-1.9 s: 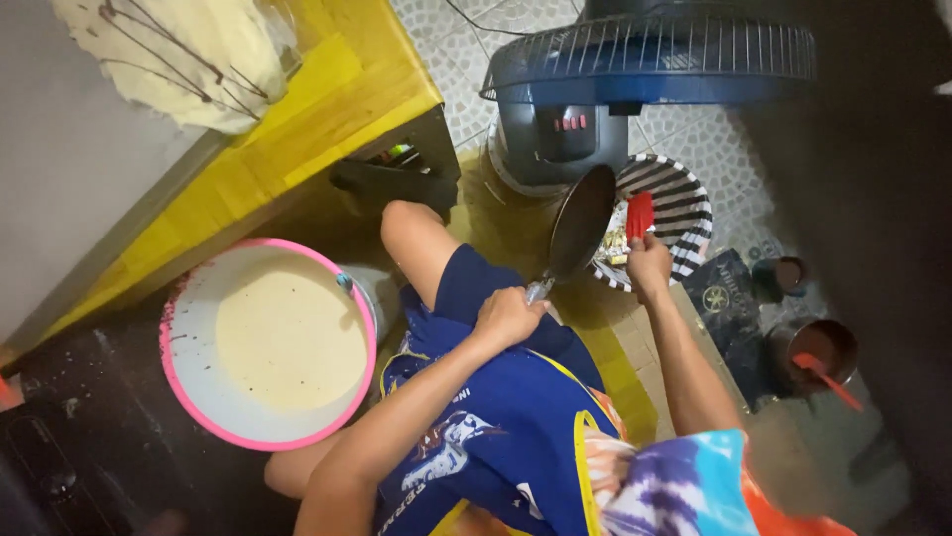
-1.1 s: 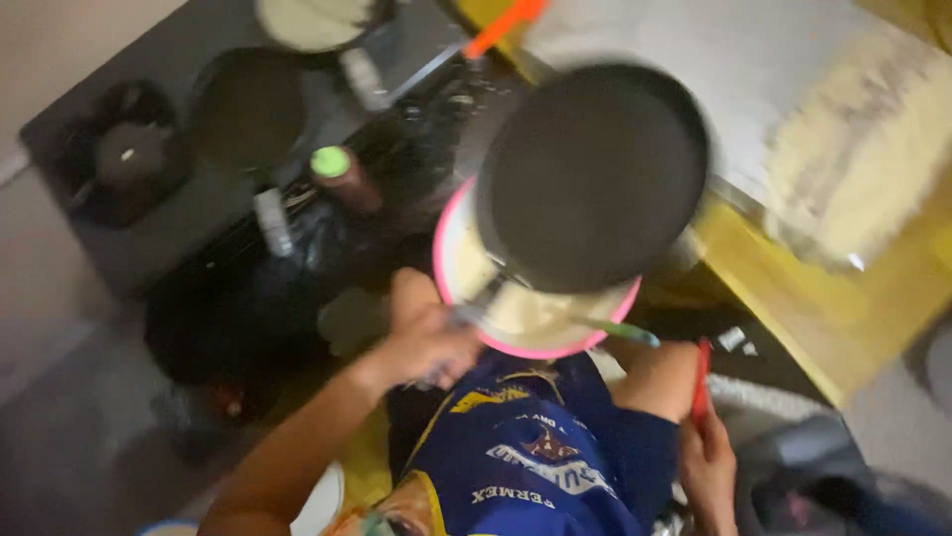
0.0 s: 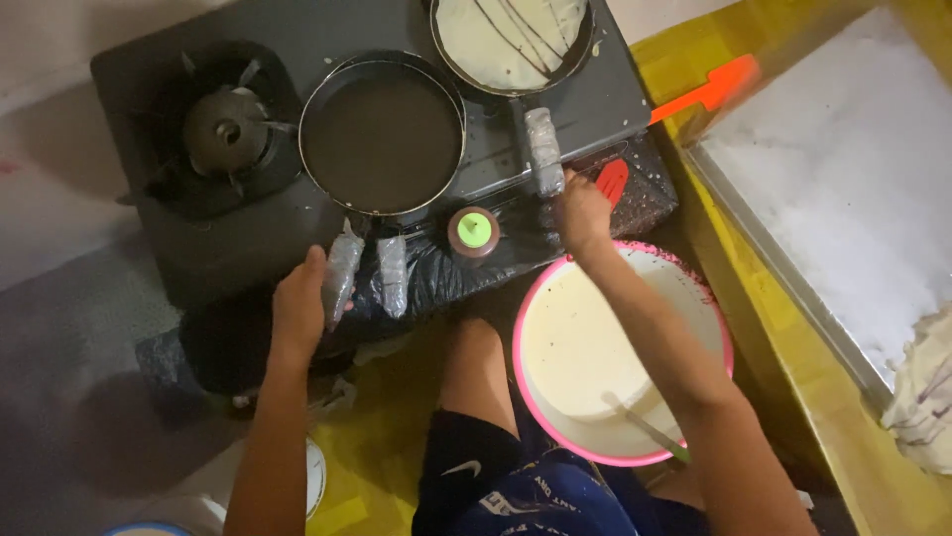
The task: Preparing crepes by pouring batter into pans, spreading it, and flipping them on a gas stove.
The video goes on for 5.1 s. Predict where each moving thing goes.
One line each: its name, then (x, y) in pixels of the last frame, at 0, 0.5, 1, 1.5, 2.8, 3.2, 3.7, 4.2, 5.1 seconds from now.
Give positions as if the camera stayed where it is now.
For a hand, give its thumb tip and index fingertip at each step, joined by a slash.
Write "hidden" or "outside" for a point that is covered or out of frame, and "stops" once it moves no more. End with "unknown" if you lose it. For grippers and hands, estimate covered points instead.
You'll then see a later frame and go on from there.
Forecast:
black frying pan with wrapped handle: (382, 137) (368, 149) stops
black frying pan with wrapped handle: (512, 33) (519, 28) outside outside (535, 148) (442, 128) (779, 396) outside outside
red spatula: (608, 191) (608, 191) (608, 191) (608, 191) (608, 191) (606, 192) (844, 502) outside outside
crepe with chocolate stripes: (510, 33) (518, 27) outside hidden outside stops
left hand: (317, 244)/(339, 274) (331, 373)/(308, 369) (616, 476)/(608, 454) (665, 490)/(659, 463) (542, 357)/(527, 337) (465, 328)/(455, 343) (659, 467)/(634, 466) outside outside
right hand: (566, 194)/(575, 183) (541, 134)/(519, 136) (855, 483)/(865, 477) (939, 495)/outside (617, 253)/(584, 276) (589, 213)/(609, 190) (818, 527)/(837, 516) outside outside

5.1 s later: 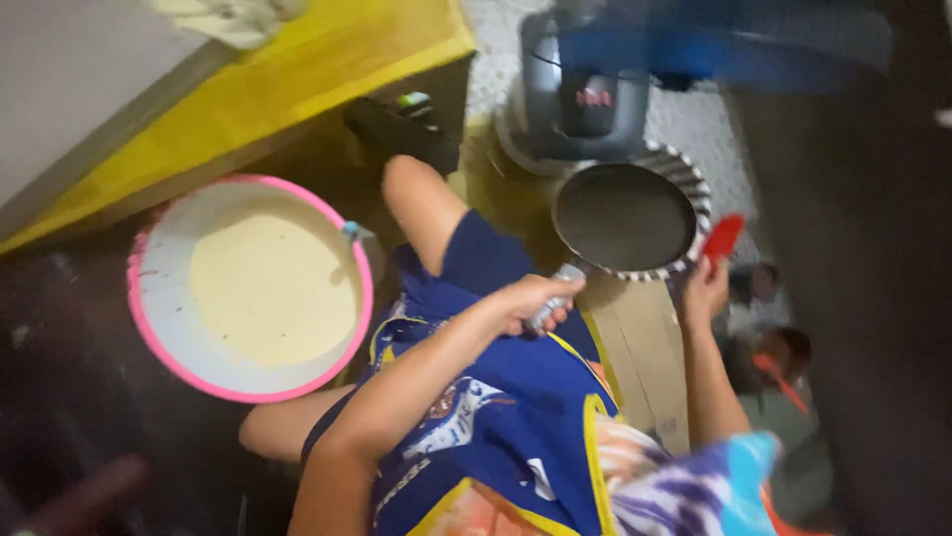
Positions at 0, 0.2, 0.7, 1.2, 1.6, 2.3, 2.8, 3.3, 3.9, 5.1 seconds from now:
black frying pan with wrapped handle: (625, 217) (562, 194) (630, 208) (670, 245) (676, 250) (628, 208) (635, 230) (276, 164) outside hidden
red spatula: (718, 247) (672, 256) (704, 242) (745, 223) (694, 208) (743, 195) (723, 238) (632, 200) (106, 356) (90, 370)
left hand: (580, 285)/(566, 309) (536, 292)/(511, 313) (565, 277)/(555, 306) (578, 283)/(572, 317) (558, 285)/(549, 324) (498, 293)/(488, 334) (501, 303)/(487, 340) (278, 448)/(328, 444) outside outside
right hand: (703, 259)/(704, 260) (664, 274)/(673, 278) (692, 248)/(686, 236) (717, 251)/(716, 242) (715, 246)/(708, 244) (742, 229)/(739, 221) (718, 266)/(718, 254) (640, 214)/(653, 218) (148, 355)/(115, 335) (298, 463)/(299, 457)

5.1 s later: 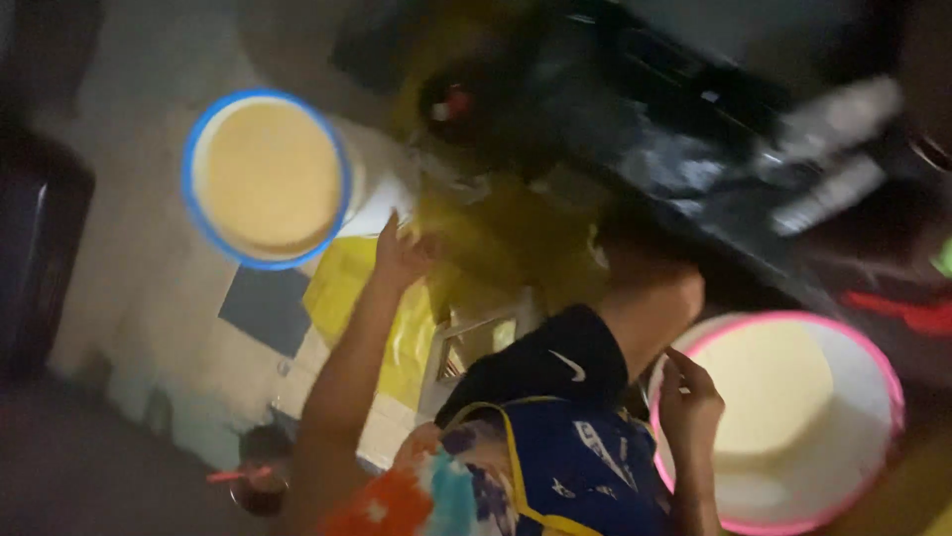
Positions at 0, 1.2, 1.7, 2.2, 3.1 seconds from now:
blue-rimmed basin of batter: (268, 179) (268, 179) (268, 179) (281, 174) (443, 236)
left hand: (394, 211)/(406, 230) (632, 404)/(625, 357) (241, 244)/(190, 257) (189, 206)/(213, 212) (275, 188)/(302, 229)
right hand: (674, 366)/(670, 351) outside (490, 187)/(494, 173) (327, 113)/(341, 125) (605, 239)/(590, 265)

